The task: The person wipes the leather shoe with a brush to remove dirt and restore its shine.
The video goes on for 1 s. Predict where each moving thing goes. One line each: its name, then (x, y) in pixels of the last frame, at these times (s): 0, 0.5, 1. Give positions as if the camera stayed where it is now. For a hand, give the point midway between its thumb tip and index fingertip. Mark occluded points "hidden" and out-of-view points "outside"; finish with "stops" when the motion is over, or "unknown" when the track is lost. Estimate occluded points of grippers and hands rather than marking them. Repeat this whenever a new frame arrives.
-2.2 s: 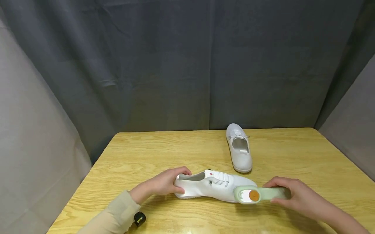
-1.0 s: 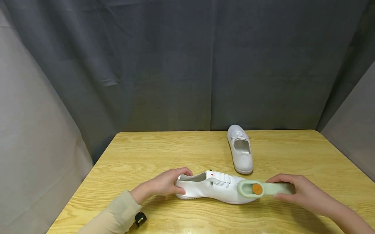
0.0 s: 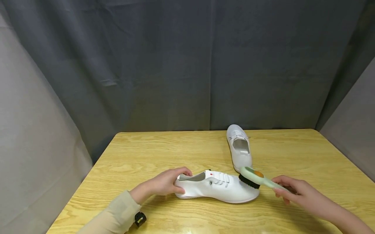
light green shoe brush: (264, 181) (280, 186) (258, 176)
right hand: (275, 184) (288, 191) (267, 180)

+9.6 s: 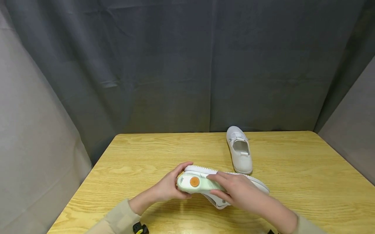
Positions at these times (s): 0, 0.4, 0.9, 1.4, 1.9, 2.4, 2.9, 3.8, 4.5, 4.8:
white leather shoe: (222, 189) (221, 188) (223, 189) (222, 187) (222, 189) (224, 188) (224, 186) (224, 186) (223, 181) (223, 181)
light green shoe brush: (203, 183) (212, 168) (208, 186) (215, 175) (215, 185) (221, 182) (229, 167) (226, 183) (226, 188) (226, 189)
right hand: (213, 184) (221, 173) (219, 185) (224, 177) (225, 184) (230, 182) (238, 171) (236, 183) (236, 188) (236, 188)

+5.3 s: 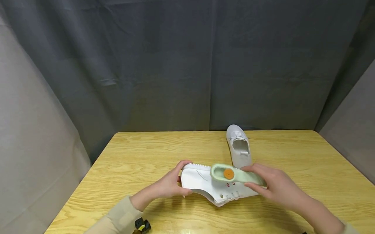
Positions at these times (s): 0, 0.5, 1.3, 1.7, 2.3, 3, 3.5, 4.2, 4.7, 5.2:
light green shoe brush: (237, 175) (238, 185) (239, 198) (253, 172) (245, 192) (265, 171) (255, 192) (272, 179) (265, 191) (300, 192)
right hand: (247, 177) (247, 185) (249, 195) (262, 175) (255, 193) (273, 174) (265, 192) (278, 182) (271, 192) (306, 193)

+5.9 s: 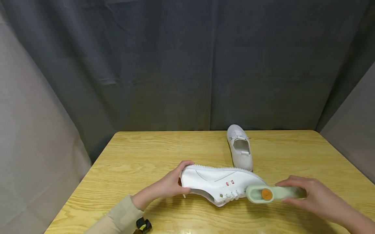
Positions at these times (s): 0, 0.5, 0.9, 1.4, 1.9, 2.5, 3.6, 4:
white leather shoe: (223, 183) (224, 183) (223, 183) (224, 184) (224, 187) (228, 194) (231, 194) (231, 193)
light green shoe brush: (275, 193) (294, 184) (266, 186) (274, 170) (272, 168) stops
left hand: (198, 175) (199, 175) (199, 175) (199, 175) (198, 177) (200, 182) (203, 185) (203, 186)
right hand: (283, 192) (299, 184) (273, 187) (279, 171) (278, 170) stops

